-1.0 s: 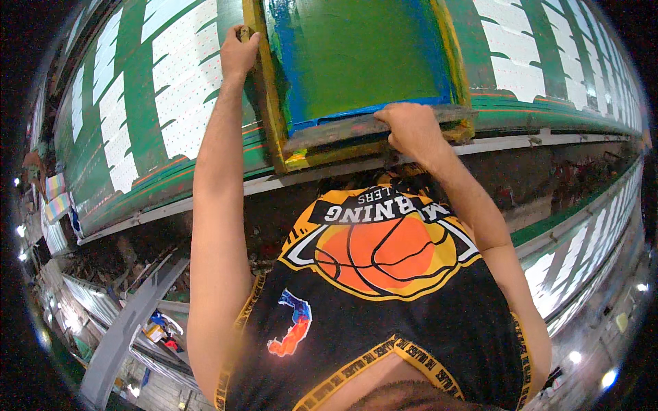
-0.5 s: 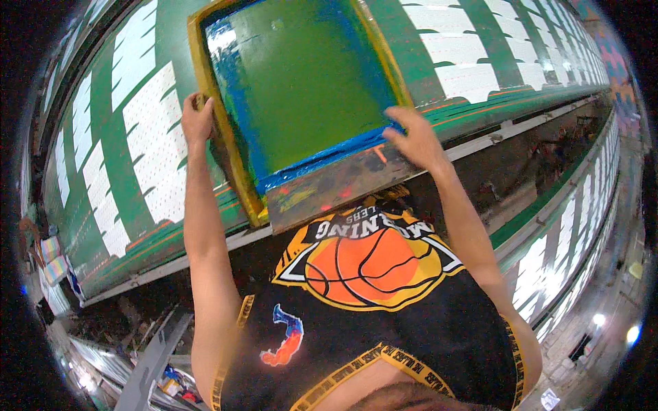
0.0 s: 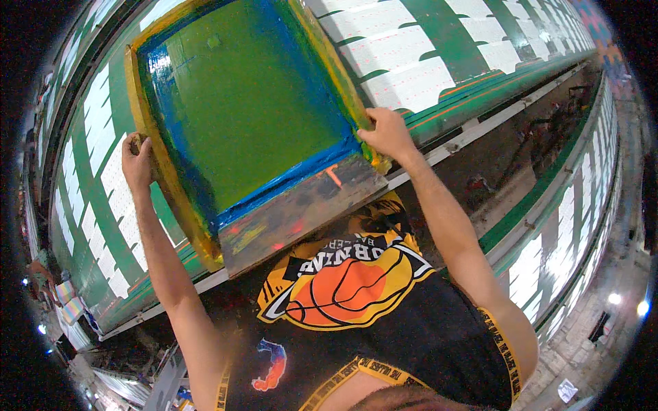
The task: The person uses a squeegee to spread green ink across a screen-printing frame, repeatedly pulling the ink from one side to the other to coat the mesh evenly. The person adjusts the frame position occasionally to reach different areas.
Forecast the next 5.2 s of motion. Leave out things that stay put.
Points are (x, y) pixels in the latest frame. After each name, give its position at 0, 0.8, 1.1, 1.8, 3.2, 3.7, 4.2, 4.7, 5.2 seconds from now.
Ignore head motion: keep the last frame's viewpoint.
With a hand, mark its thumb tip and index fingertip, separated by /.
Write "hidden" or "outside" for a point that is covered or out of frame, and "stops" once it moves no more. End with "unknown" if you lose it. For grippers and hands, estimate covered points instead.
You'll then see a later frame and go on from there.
yellow screen-printing frame with green mesh: (252, 111) (374, 70) (382, 67) (379, 72) (372, 68) (368, 65) (358, 58) (435, 25) (473, 31)
wide paint-stained squeegee: (303, 213) (419, 148) (433, 141) (426, 132) outside (398, 88) (419, 125) (472, 92) (505, 85)
left hand: (147, 138)/(138, 133) (271, 72)/(254, 69) (276, 71)/(257, 68) (292, 62)/(273, 60) (287, 78)/(272, 77) (286, 73)/(269, 71) (276, 68)/(260, 66) (357, 21)/(340, 15) (418, 20)/(405, 14)
right hand: (361, 131)/(365, 120) (457, 90)/(457, 78) (464, 103)/(461, 81) (455, 127)/(435, 115) outside (408, 79)/(404, 76) (429, 131)/(420, 121) (477, 100)/(469, 87) (509, 91)/(503, 80)

